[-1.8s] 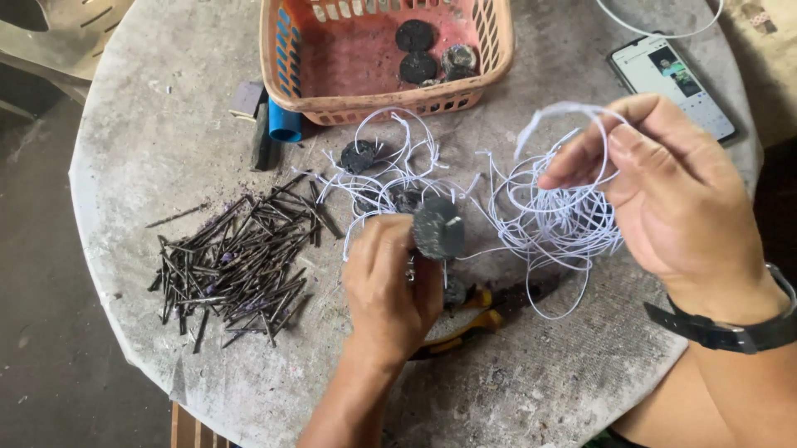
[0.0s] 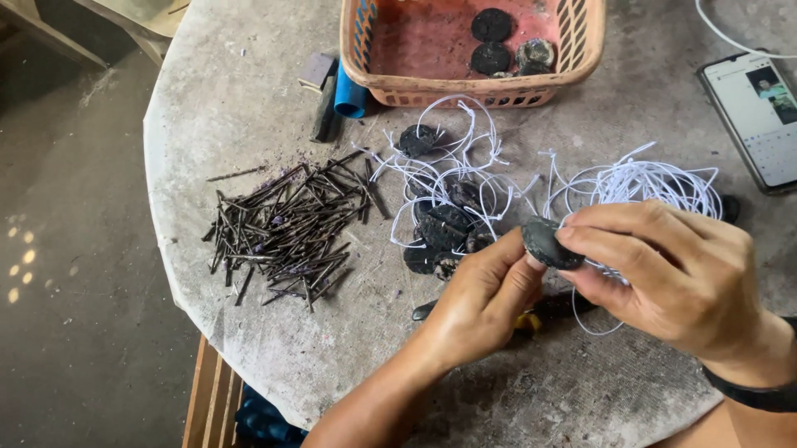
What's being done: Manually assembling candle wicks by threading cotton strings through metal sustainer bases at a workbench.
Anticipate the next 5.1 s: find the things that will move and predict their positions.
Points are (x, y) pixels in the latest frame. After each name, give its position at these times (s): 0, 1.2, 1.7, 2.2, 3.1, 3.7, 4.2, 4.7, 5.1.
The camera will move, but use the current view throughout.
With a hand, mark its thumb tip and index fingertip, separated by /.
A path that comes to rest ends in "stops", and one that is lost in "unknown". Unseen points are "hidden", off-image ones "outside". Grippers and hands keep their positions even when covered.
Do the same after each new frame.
black disc with pale worn rim: (550, 243) hidden hidden (613, 185) (548, 202) (531, 213) (531, 218) (530, 222) (527, 227)
knotted white string loop: (600, 268) hidden hidden (633, 206) (565, 214) (536, 212) (540, 219) (540, 232) (548, 232)
thin metal threading needle: hidden hidden hidden (297, 149) (502, 220) (495, 219) (486, 218) (482, 224) (490, 222)
short dark stick: hidden hidden hidden (347, 155) (548, 218) (533, 211) (536, 214) (538, 216) hidden
left hand: (540, 258)/(548, 273) (421, 240)/(432, 218) (294, 193)/(305, 194) (336, 163)/(337, 155) (543, 231)/(537, 226) (527, 215)/(521, 213) (524, 216)/(506, 211) (526, 220)/(499, 220) (528, 222)/(508, 210)

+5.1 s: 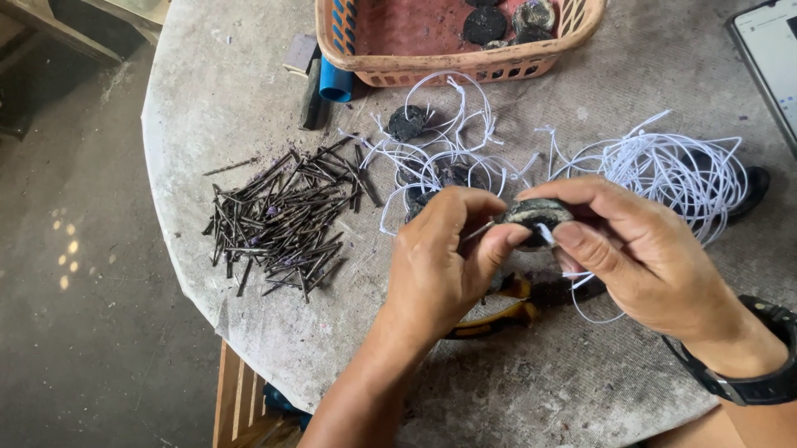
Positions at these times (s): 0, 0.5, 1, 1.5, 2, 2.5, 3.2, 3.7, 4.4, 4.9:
black disc with pale worn rim: (533, 220) (523, 285) (462, 258) (430, 284) stops
black round disc: (533, 36) (533, 36) (533, 36) (533, 36) hidden hidden hidden (504, 146) (516, 187) (481, 213)
knotted white string loop: (547, 235) (644, 240) (433, 217) (393, 224) (358, 230) stops
tangled bundle of white strings: (660, 187) (660, 187) (660, 187) (668, 183) (644, 191) (644, 180) stops
thin metal threading needle: (477, 231) (448, 239) (422, 246) (413, 224) (262, 197) (454, 226) (428, 213) (427, 183) (487, 199) (494, 201)
left hand: (517, 233)/(497, 218) (475, 260)/(494, 254) (447, 261)/(431, 246) (443, 234)/(417, 221) (286, 179)/(281, 179) (467, 232)/(424, 220) (421, 209)/(394, 212) (410, 212)/(410, 196) (467, 213)/(465, 206) (472, 233)/(465, 221)
right hand: (558, 235)/(528, 199) (689, 158)/(612, 148) (774, 126)/(741, 126) (555, 229)/(556, 211) (651, 174)/(654, 162) (604, 59)/(605, 29) (524, 33)/(534, 31) (532, 143)/(518, 107) (532, 211)/(553, 185) (495, 246)/(513, 215)

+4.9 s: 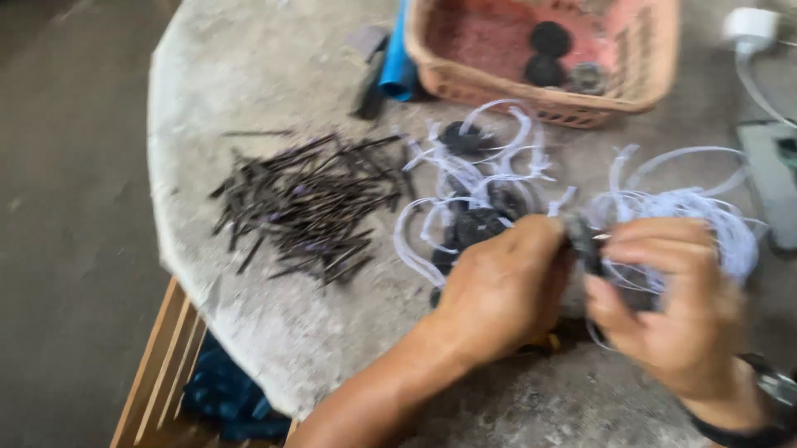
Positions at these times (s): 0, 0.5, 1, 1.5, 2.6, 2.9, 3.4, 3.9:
black round disc: (584, 245) (633, 349) (630, 341) (582, 260) (571, 228) (565, 229) (566, 233) (546, 228)
tangled bundle of white strings: (679, 230) (679, 230) (679, 230) (679, 230) (679, 230) (679, 230) (679, 230) outside
thin metal threading needle: (601, 236) (599, 242) (595, 247) (592, 252) hidden hidden hidden hidden
left hand: (572, 262)/(559, 249) (607, 326)/(625, 320) (597, 336)/(601, 332) (559, 256)/(543, 266) (554, 235)/(533, 230) (551, 236)/(529, 234) (550, 239)/(530, 241) (532, 234)/(514, 233)
right hand: (596, 279)/(622, 253) (482, 186)/(471, 156) (641, 106)/(632, 103) (627, 182)/(637, 177) outside (796, 333)/(778, 306) (773, 269)/outside outside

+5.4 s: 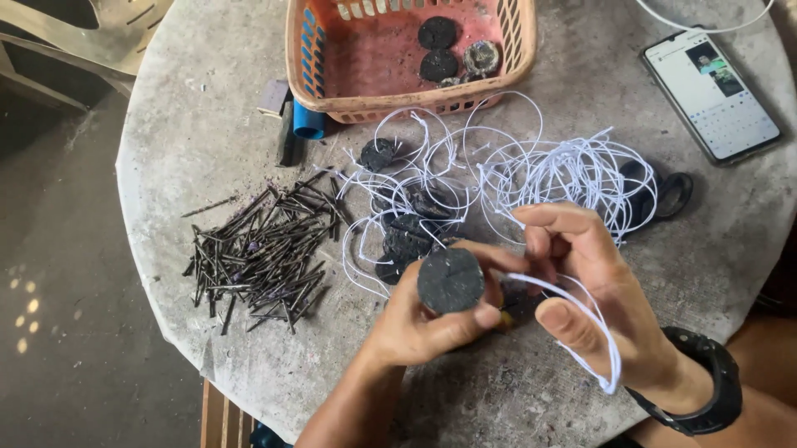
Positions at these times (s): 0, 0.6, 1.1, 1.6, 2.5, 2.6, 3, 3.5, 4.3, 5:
black round disc: (450, 281) (429, 270) (430, 277) (466, 338) (452, 304) (444, 293) (451, 280) (461, 281) (458, 298) (473, 285)
knotted white string loop: (585, 324) (595, 206) (485, 273) (503, 282) (485, 303) (484, 293) (469, 282) (513, 277) (625, 214) (541, 228)
thin metal threading needle: (448, 277) (428, 270) (434, 279) (476, 352) (463, 308) (458, 298) (469, 282) (474, 285) (470, 305) (487, 281)
left hand: (497, 316)/(514, 267) (436, 263)/(450, 245) (440, 255)/(443, 247) (483, 283)/(478, 278) (485, 264)/(458, 246) (456, 243)/(451, 238) (443, 239)/(450, 224) (454, 238)/(457, 223) (495, 276)/(473, 259) (479, 315)/(471, 268)
right hand: (551, 312)/(522, 218) (682, 207)/(663, 209) (714, 189)/(684, 209) (513, 292)/(512, 209) (492, 290)/(465, 277) (506, 283)/(471, 263) (486, 367)/(466, 332) (521, 345)/(521, 377) (761, 156)/(719, 164) (554, 232)/(547, 226)

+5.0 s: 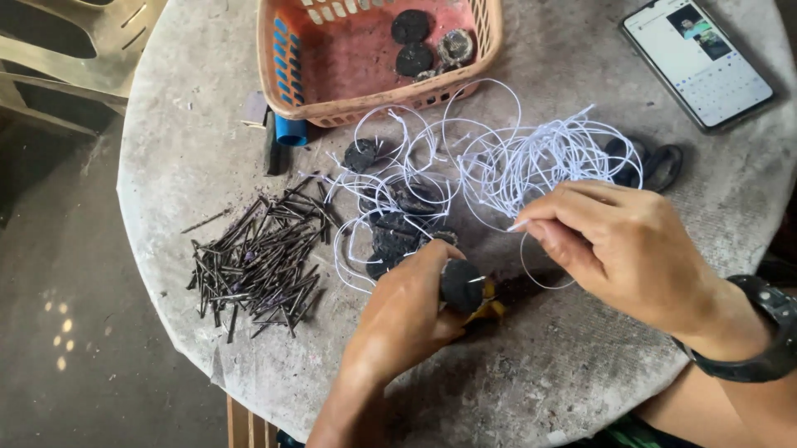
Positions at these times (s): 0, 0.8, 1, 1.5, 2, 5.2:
black round disc: (462, 285) (478, 262) (483, 269) (490, 273) (494, 256) (631, 183)
knotted white string loop: (518, 227) (499, 255) (497, 262) (527, 249) (532, 264) (651, 198)
thin metal threading needle: (476, 280) (494, 258) (493, 265) (499, 267) hidden hidden
left hand: (470, 315)/(459, 269) (462, 272)/(456, 280) (477, 276)/(471, 284) (475, 277)/(471, 288) (475, 269)/(468, 281) (289, 188)/(289, 185)
right hand: (531, 230)/(524, 223) (509, 257)/(508, 254) (509, 262)/(519, 262) (520, 268)/(504, 239) (540, 267)/(484, 227) (657, 165)/(644, 177)

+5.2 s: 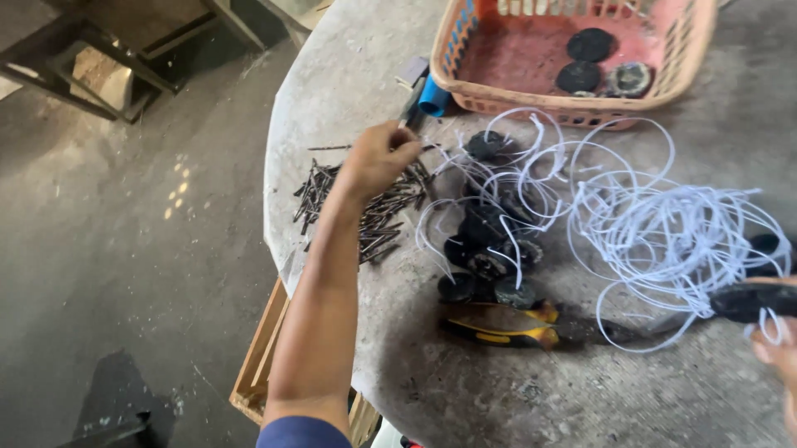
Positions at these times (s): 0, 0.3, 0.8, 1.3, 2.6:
black round disc: (753, 301) (691, 279) (689, 292) (693, 288) (530, 239)
knotted white string loop: (771, 327) (702, 288) (698, 305) (692, 308) (672, 302)
short dark stick: (426, 148) (581, 172) (685, 287) (676, 295) hidden
left hand: (420, 148)/(419, 146) (553, 193)/(569, 174) (662, 290)/(646, 279) (673, 307)/(637, 295) (521, 245)/(531, 235)
right hand: outside/(775, 302) (716, 298)/(720, 247) (711, 310)/(707, 264) (713, 312)/(707, 270) outside

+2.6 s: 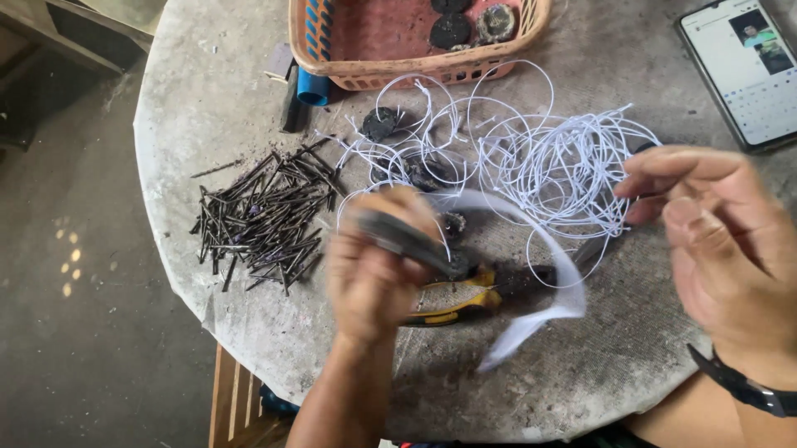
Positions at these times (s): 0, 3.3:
left hand: (391, 251)/(404, 234) (461, 229)/(466, 222)
right hand: (677, 209)/(655, 175) outside

